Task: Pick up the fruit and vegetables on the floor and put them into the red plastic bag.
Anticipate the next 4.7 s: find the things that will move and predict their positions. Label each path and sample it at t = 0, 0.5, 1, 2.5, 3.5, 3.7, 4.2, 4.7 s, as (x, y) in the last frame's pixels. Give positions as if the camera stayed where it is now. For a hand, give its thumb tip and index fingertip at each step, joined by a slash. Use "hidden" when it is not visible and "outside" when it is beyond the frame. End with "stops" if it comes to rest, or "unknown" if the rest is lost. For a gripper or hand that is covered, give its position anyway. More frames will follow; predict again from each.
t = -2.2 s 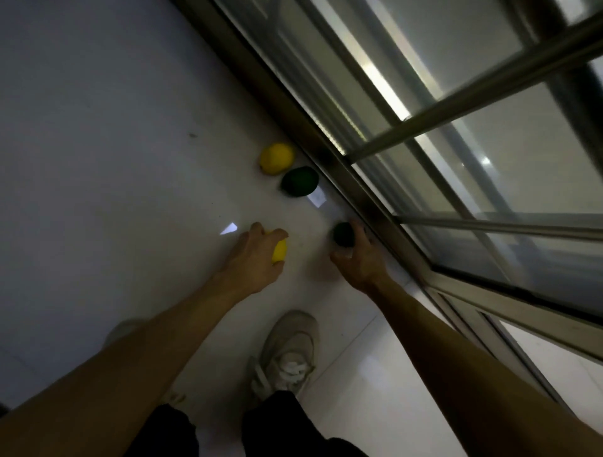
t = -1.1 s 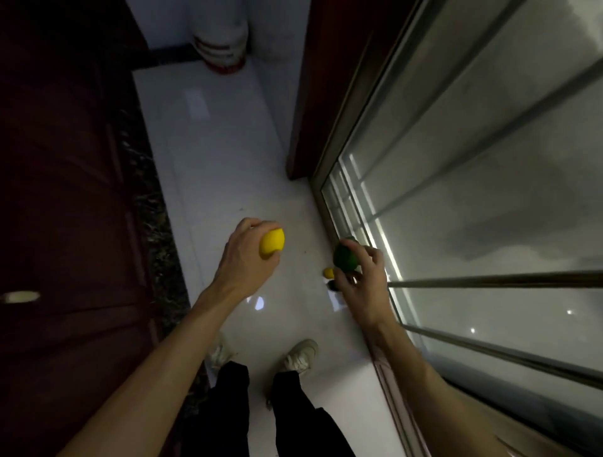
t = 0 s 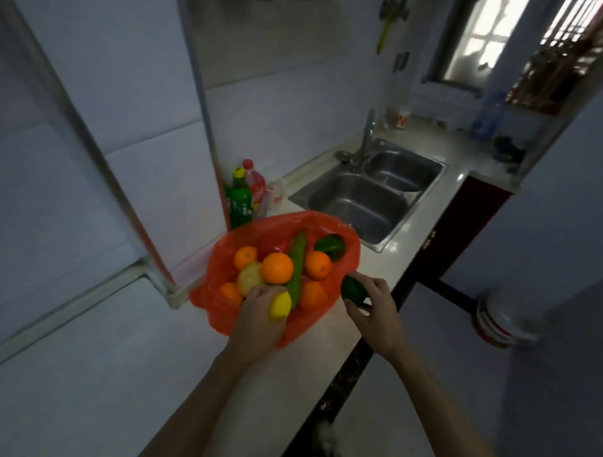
dark green lime: (354, 289) (319, 271) (311, 272) hidden hidden hidden hidden hidden
left hand: (288, 311)/(288, 291) (285, 310)/(279, 288) (279, 308)/(267, 285) outside outside outside outside outside
right hand: (346, 302)/(347, 272) (317, 276)/(311, 254) (313, 272)/(309, 251) outside outside outside outside outside

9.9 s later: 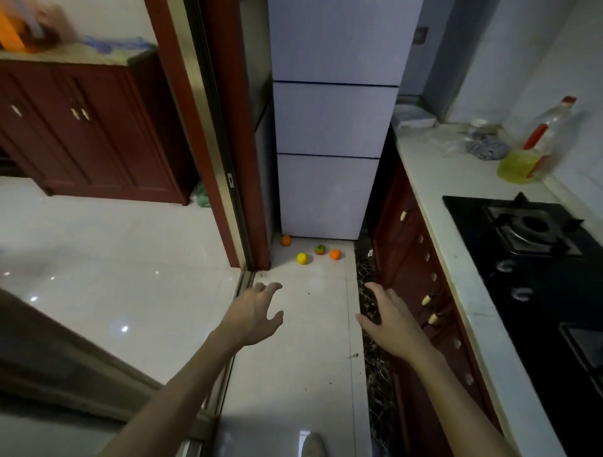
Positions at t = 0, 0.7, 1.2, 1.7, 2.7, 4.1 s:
round yellow apple: (302, 257) (302, 257) (302, 257) (302, 257) (305, 252) (317, 201)
orange: (335, 253) (335, 253) (335, 253) (335, 253) (333, 251) (340, 206)
left hand: (283, 309)/(279, 281) (293, 217)/(291, 203) (298, 205)/(296, 198) (306, 226)/(302, 219) (307, 255)/(305, 248) (320, 204)/(319, 196)
right hand: (357, 311)/(367, 280) (339, 220)/(343, 207) (344, 209)/(350, 202) (337, 228)/(342, 222) (336, 253)/(335, 247) (336, 209)/(340, 201)

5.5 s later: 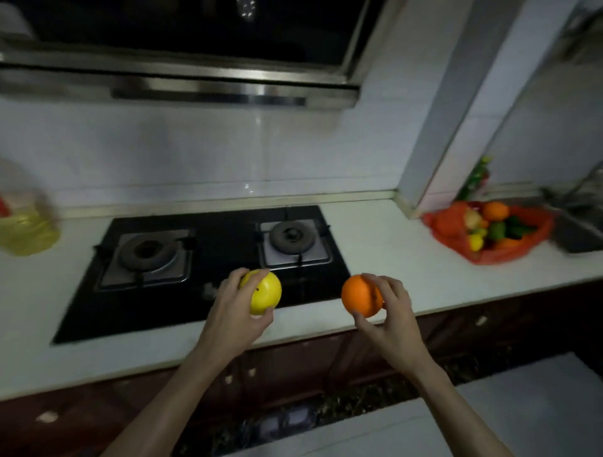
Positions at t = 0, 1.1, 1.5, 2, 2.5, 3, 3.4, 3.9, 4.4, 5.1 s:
round yellow apple: (261, 290) (475, 216) (484, 213) (489, 222) (489, 228) (477, 233) (477, 233) hidden hidden hidden
orange: (362, 295) (585, 247) (566, 216) (500, 208) (504, 201) (479, 220) (479, 220) hidden hidden hidden
left hand: (271, 310)/(267, 270) (480, 223)/(487, 202) (492, 217)/(492, 199) (503, 221)/(495, 209) (503, 227)/(494, 214) (492, 212)/(481, 204) (417, 216)/(398, 205) (342, 338)/(305, 327) outside outside
right hand: (354, 313)/(363, 276) (566, 256)/(595, 237) (553, 223)/(571, 207) (501, 210)/(504, 197) (528, 191)/(525, 186) (497, 229)/(496, 214) (446, 204)/(439, 190) (376, 278)/(352, 250) (278, 442)/(223, 420) outside

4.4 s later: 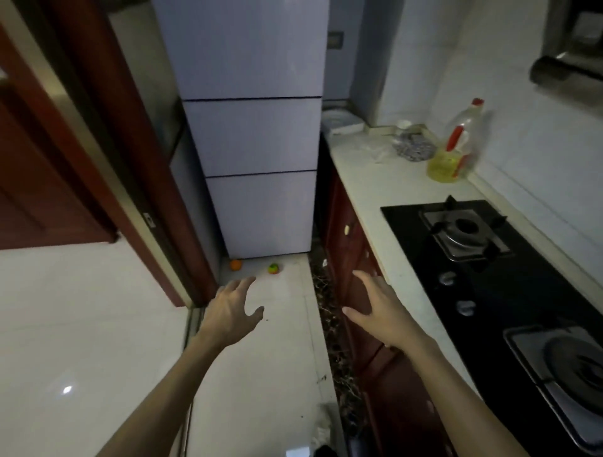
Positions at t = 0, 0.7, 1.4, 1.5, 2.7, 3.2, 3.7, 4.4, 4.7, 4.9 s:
orange: (236, 265) (236, 265) (236, 265) (236, 265) (238, 263) (240, 254) (239, 214) (300, 166) (377, 190) (450, 235)
green and red tomato: (273, 269) (273, 269) (273, 269) (273, 269) (274, 271) (270, 262) (269, 224) (351, 187) (438, 243) (538, 343)
left hand: (264, 308)/(252, 276) (248, 255)/(233, 239) (228, 236)/(221, 227) (229, 241)/(223, 233) (243, 269)/(236, 263) (245, 257)/(239, 252) (243, 222)/(242, 212) (303, 183)/(313, 165) (377, 210)/(394, 188) (448, 259)/(475, 235)
right hand: (344, 305)/(354, 267) (297, 244)/(299, 223) (265, 236)/(271, 226) (265, 240)/(271, 231) (270, 274)/(271, 265) (266, 265)/(267, 256) (261, 225)/(267, 216) (336, 186)/(353, 172) (415, 236)/(446, 223) (502, 326)/(553, 317)

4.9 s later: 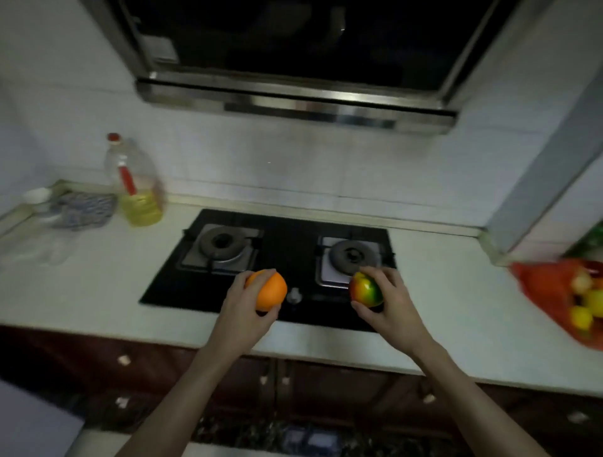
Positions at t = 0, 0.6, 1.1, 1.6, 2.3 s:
orange: (268, 289) (531, 286) outside outside outside
green and red tomato: (367, 289) outside outside outside outside
left hand: (281, 303)/(274, 267) (516, 306)/(525, 275) (596, 296)/outside outside outside
right hand: (353, 304)/(360, 271) (600, 360)/outside outside outside outside

